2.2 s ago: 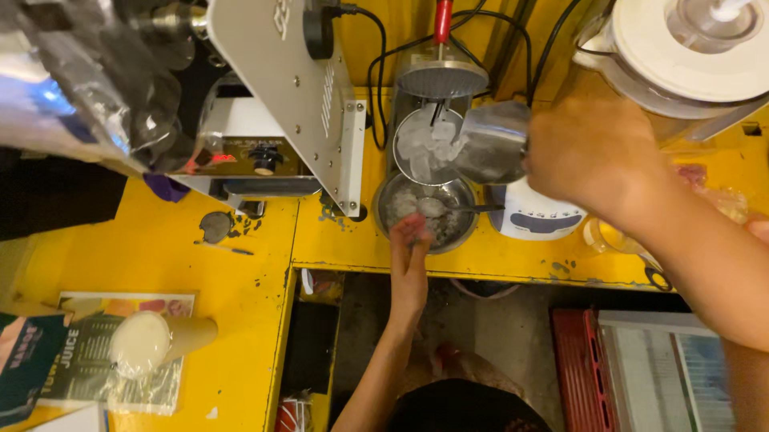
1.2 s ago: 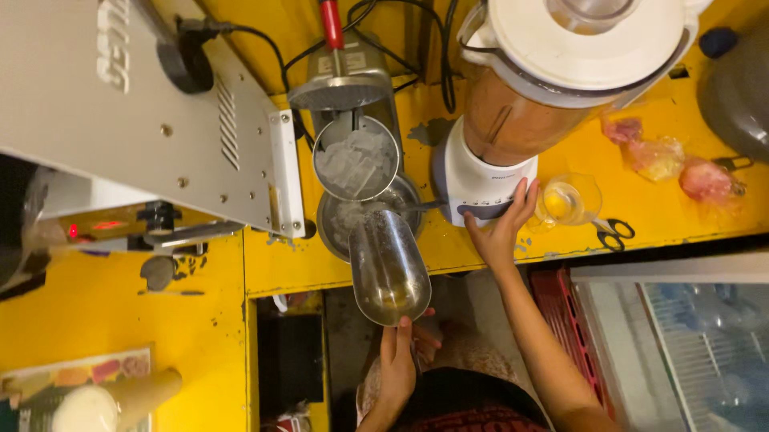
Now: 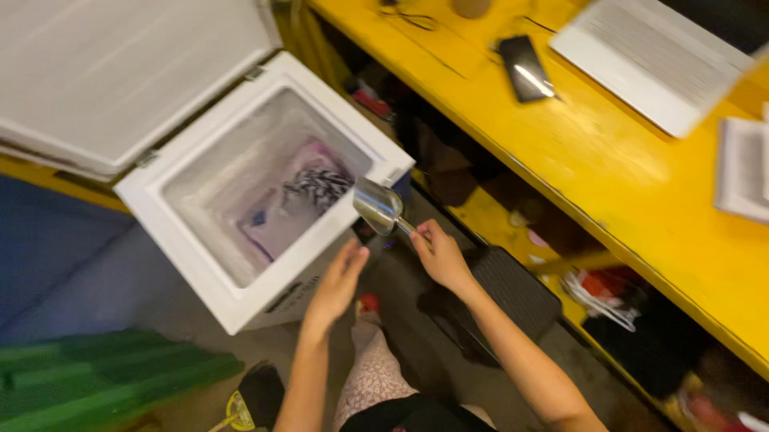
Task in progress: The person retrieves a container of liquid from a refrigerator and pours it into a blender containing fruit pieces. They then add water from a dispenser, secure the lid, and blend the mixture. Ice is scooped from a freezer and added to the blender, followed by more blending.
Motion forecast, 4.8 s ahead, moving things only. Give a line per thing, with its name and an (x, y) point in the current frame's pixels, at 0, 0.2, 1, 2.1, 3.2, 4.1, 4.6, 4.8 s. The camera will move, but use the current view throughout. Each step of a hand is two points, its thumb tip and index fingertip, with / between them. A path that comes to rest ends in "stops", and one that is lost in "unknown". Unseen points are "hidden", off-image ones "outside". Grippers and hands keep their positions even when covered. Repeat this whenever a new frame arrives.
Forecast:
metal ice scoop: (379, 206) (301, 187) (145, 143) hidden hidden hidden hidden hidden
white chest freezer lid: (126, 72) (126, 72) (136, 34) hidden hidden hidden hidden hidden
left hand: (362, 251)/(353, 237) (113, 118)/(85, 100) outside (541, 320)/(556, 296) outside outside outside outside
right hand: (413, 235)/(418, 233) (325, 192)/(331, 186) unknown

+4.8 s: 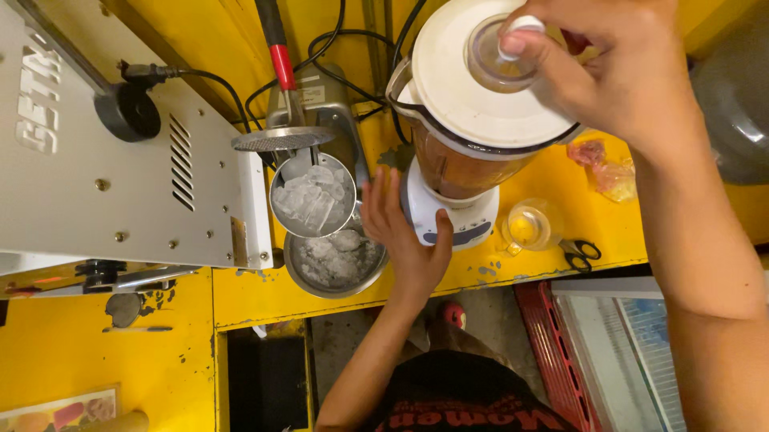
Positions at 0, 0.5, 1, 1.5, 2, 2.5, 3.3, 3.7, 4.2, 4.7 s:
white blender stirring stick: (514, 40) (521, 27) (509, 34) (514, 38) (523, 24) (511, 32) (510, 37) (503, 38) (522, 30) (511, 30)
left hand: (447, 216)/(399, 174) (443, 145)/(455, 79) (442, 145)/(452, 82) (442, 144)/(454, 82) stops
right hand: (516, 42)/(534, 45) (512, 28)/(522, 30) (507, 33)/(520, 29) (520, 33)/(523, 30) (520, 16)/(519, 20) (514, 27)/(518, 24) (513, 32)/(526, 31) (508, 35)/(528, 26) (510, 17)/(525, 22) (512, 19)/(519, 22)

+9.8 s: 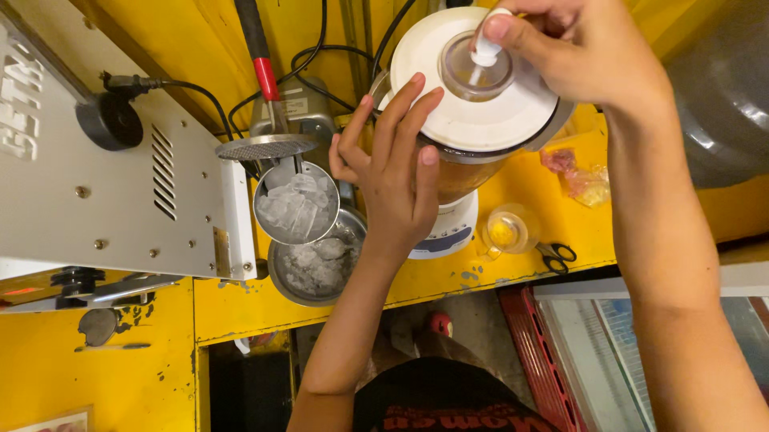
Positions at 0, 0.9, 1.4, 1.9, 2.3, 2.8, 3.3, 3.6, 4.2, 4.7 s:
white blender stirring stick: (488, 44) (488, 48) (476, 54) (488, 49) (474, 55) (488, 48) (481, 52) (477, 53) (474, 54) (482, 45)
right hand: (483, 29)/(481, 37) (492, 33)/(489, 45) (473, 43)/(490, 41) (489, 32)/(486, 34) (473, 48)/(489, 44) (488, 37)/(485, 39) (483, 44)/(491, 47) (483, 46)/(499, 44) (481, 46)/(493, 38) (441, 227)/(489, 196)

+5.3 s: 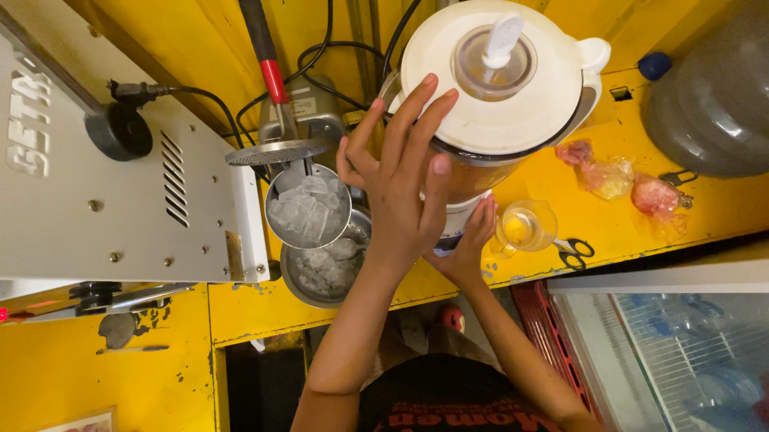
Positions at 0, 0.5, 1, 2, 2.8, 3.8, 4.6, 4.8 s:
small clear measuring cup: (526, 226) (526, 226) (529, 227) (558, 197) stops
empty clear plastic cup: hidden hidden hidden hidden hidden outside (296, 353) (387, 305)
left hand: (442, 153)/(447, 99) (440, 159)/(444, 103) (498, 277)/(497, 251) (432, 302)/(417, 283) outside outside (296, 387)/(260, 341) (380, 340)/(353, 297)
right hand: (418, 242)/(485, 202) (468, 254)/(530, 222) (505, 248)/(581, 218) (489, 275)/(515, 236) outside outside (292, 368)/(306, 320) (376, 334)/(393, 291)

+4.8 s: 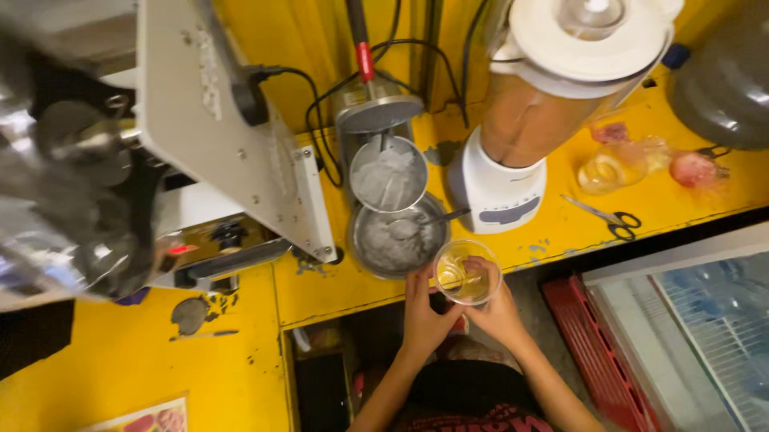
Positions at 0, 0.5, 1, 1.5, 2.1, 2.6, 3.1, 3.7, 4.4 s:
white blender stirring stick: (596, 5) (596, 5) (596, 5) outside (638, 154) (638, 133) (616, 135) (674, 119) hidden
clear blender jug: (535, 114) (535, 114) (544, 112) (542, 121) (639, 150) (749, 178) (726, 160) (724, 159) (719, 157)
white round blender lid: (586, 34) (586, 34) (579, 24) (577, 32) (721, 87) (635, 158) (618, 151) (637, 159) (641, 170)
empty clear plastic cup: (465, 272) (485, 239) (504, 226) (504, 226) (504, 226) (539, 249) hidden hidden hidden
left hand: (466, 301)/(437, 263) (494, 263)/(466, 240) (487, 206)/(454, 165) (516, 178)/(493, 115) (515, 262)/(456, 224) (568, 255)/(524, 217) (578, 238)/(568, 218) (628, 148)/(636, 117) (692, 90)/(717, 69)
right hand: (456, 301)/(471, 258) (517, 254)/(513, 218) (678, 17)/(645, 18) outside (744, 74)/(727, 107) (725, 115)/(738, 122) (694, 107)/(717, 103) (687, 107)/(708, 101) (679, 104)/(714, 100)

